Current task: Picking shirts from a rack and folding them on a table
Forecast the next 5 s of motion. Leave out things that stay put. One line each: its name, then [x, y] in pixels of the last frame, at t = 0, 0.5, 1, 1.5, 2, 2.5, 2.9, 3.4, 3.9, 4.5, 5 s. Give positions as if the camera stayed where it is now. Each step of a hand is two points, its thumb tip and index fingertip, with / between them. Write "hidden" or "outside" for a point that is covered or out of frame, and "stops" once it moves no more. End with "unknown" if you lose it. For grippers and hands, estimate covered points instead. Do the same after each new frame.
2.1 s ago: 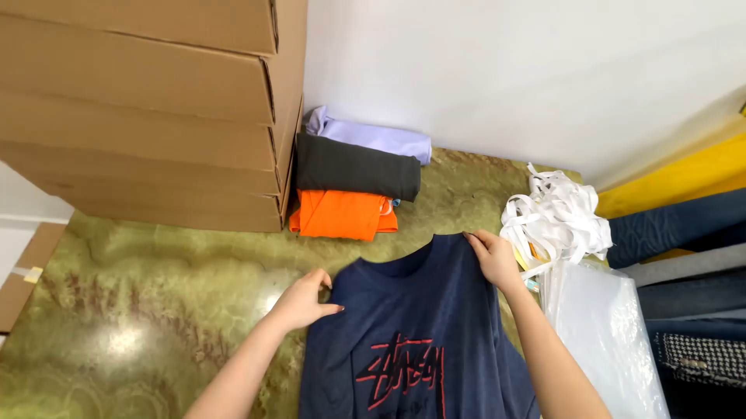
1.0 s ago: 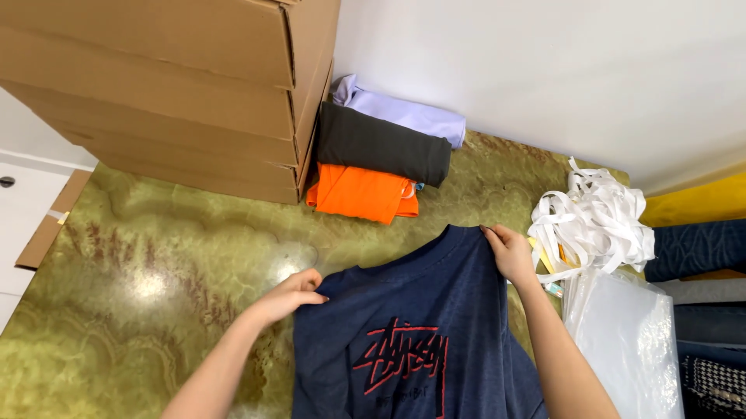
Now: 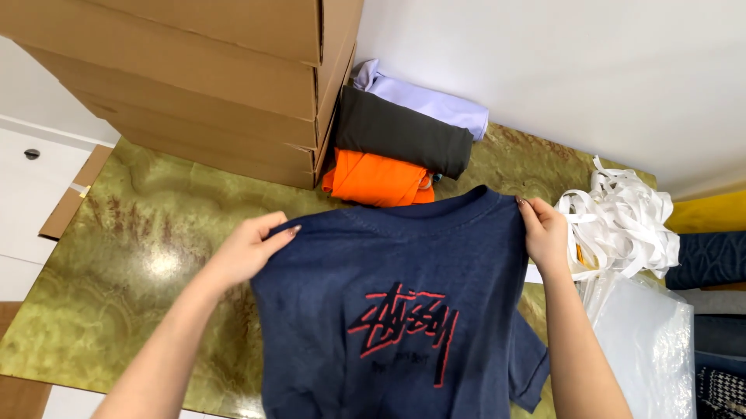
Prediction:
navy T-shirt with red logo: [394, 317] [389, 320] [393, 323] [398, 320] [397, 319] [396, 319] [396, 318] [395, 320] [386, 315] [383, 318] [377, 310]
left hand: [300, 236]/[291, 249] [298, 257]/[286, 259] [271, 284]/[265, 277] [278, 252]/[266, 256] [255, 272]/[253, 272] [246, 292]/[239, 288] [230, 264]/[227, 274] [240, 305]/[230, 292] [209, 248]/[203, 252] [294, 263]/[273, 239] [300, 269]/[279, 242]
right hand: [524, 203]/[516, 211] [489, 205]/[484, 209] [494, 211]/[492, 218] [496, 216]/[496, 221] [494, 222]/[494, 227] [494, 224]/[494, 231] [495, 225]/[495, 231] [495, 224]/[495, 231] [501, 213]/[501, 223] [539, 282]/[550, 273] [531, 336]/[550, 350]

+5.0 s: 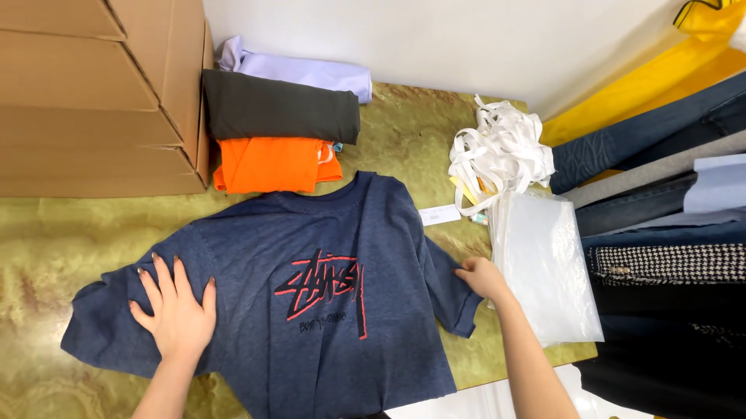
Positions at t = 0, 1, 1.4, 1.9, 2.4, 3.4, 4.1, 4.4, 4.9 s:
navy T-shirt with red logo: [309, 297] [293, 309] [239, 314] [244, 305] [269, 293] [449, 209] [450, 226] [449, 235] [452, 242]
left hand: [210, 283]/[177, 261] [169, 319]/[136, 296] [77, 317]/[104, 295] [125, 321]/[72, 310] [148, 312]/[125, 312] [376, 163]/[376, 137] [411, 268]/[406, 260] [421, 284]/[416, 281] [411, 304]/[409, 312]
right hand: [456, 272]/[473, 278] [364, 209]/[370, 222] [109, 254]/[121, 257] [275, 238]/[277, 214] [322, 233]/[328, 229] [513, 137]/[518, 134] [484, 304]/[496, 289] [480, 324]/[492, 332] [463, 325]/[494, 338]

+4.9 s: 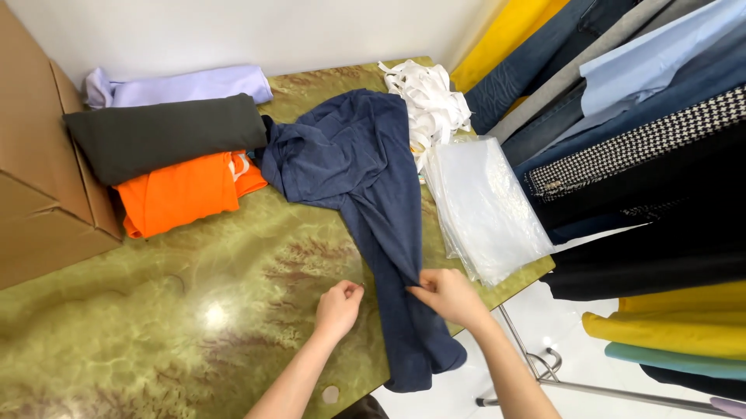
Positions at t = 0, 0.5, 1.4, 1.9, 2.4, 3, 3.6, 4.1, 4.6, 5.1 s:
navy T-shirt with red logo: [373, 215] [366, 212] [371, 194] [371, 195] [373, 207] [339, 232] [312, 245] [312, 244] [280, 273] [280, 288]
left hand: [359, 287]/[362, 295] [347, 281]/[346, 301] [336, 232]/[320, 231] [362, 261]/[349, 263] [383, 307]/[382, 309] [292, 310]/[298, 307] [177, 398]/[174, 346] [181, 382]/[170, 384] [117, 418]/outside outside
right hand: [410, 289]/[439, 291] [377, 330]/[378, 305] [414, 252]/[427, 255] [392, 294]/[391, 296] [388, 285]/[379, 289] [348, 286]/[340, 278] [326, 300]/[324, 290] [278, 329]/[283, 318] [276, 323]/[286, 325] [298, 338]/[306, 339]

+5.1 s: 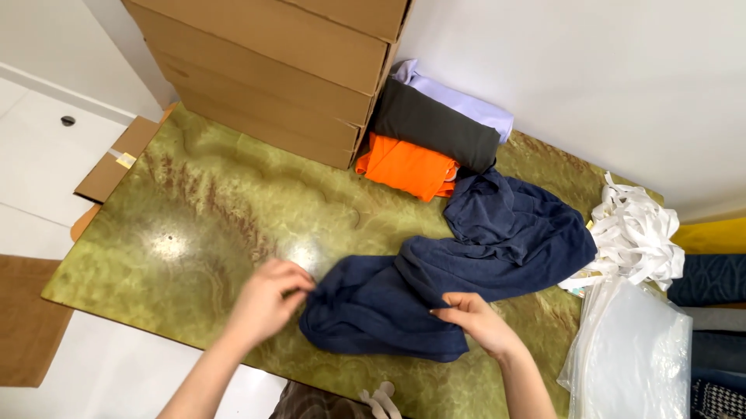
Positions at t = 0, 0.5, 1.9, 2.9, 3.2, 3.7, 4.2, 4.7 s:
navy T-shirt with red logo: [455, 268] [450, 271] [435, 265] [434, 258] [444, 249] [433, 250] stops
left hand: [308, 295]/[316, 290] [301, 289]/[285, 287] [254, 244]/[251, 247] [278, 216]/[277, 215] [308, 255]/[301, 243] [294, 258]/[285, 277] [269, 212]/[252, 205] [338, 297]/[319, 249]
right hand: [432, 313]/[439, 318] [426, 318]/[439, 326] [446, 316]/[450, 322] [425, 306]/[426, 307] [385, 271]/[380, 269] [362, 252]/[352, 242] [529, 297]/[525, 296] [577, 260]/[581, 270]

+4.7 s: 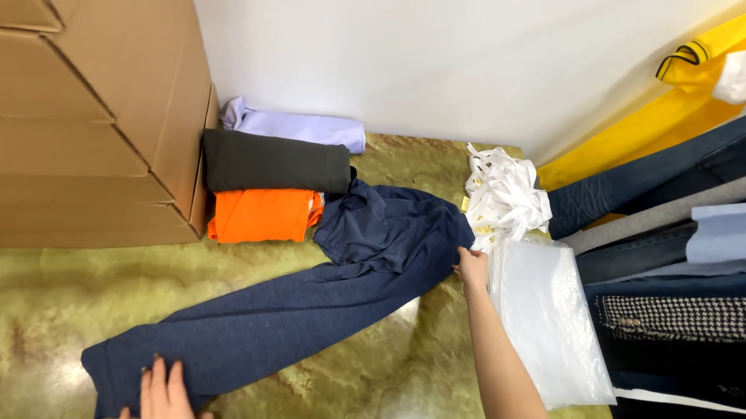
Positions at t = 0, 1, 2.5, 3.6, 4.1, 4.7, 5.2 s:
navy T-shirt with red logo: [315, 303] [318, 303] [309, 309] [307, 308] [309, 299] [278, 262] [252, 279]
left hand: [220, 406]/[176, 362] [175, 410]/[168, 356] [159, 413]/[161, 366] [150, 406]/[156, 365] [113, 387]/[128, 351] [5, 342]/[21, 302] outside
right hand: [459, 246]/[469, 252] [460, 226]/[465, 223] [456, 256]/[478, 260] [445, 260]/[452, 275] [467, 219]/[475, 231] [513, 173]/[520, 188] [547, 183]/[554, 205]

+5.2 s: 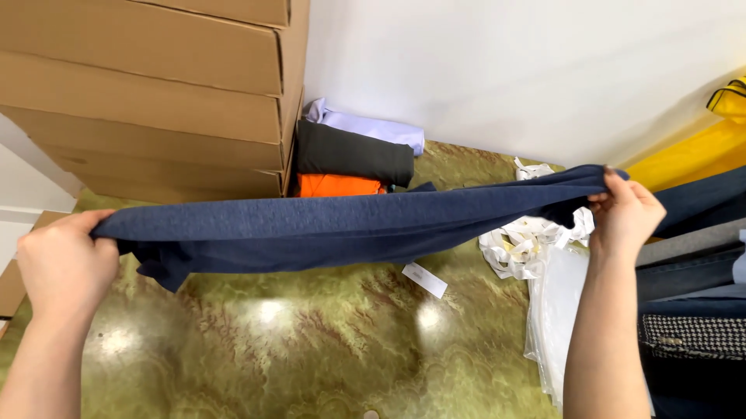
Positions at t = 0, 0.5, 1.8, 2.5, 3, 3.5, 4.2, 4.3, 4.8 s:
navy T-shirt with red logo: [350, 227] [325, 176] [298, 325] [341, 300] [373, 276] [357, 273] [356, 277] [347, 248] [332, 279]
left hand: [96, 246]/[115, 212] outside/[9, 139] [263, 298]/[268, 282] [384, 234]/[364, 233] [396, 210]/[391, 210] [404, 178]/[398, 178] [424, 214]/[425, 205] [424, 239]/[437, 226] [402, 320]/[403, 318]
right hand: [603, 175]/[609, 192] [625, 172]/[633, 206] [456, 292]/[459, 290] [431, 236]/[435, 235] [460, 224]/[463, 228] [458, 202]/[460, 202] [455, 220]/[458, 208] [477, 242]/[482, 227] [451, 276]/[462, 290]

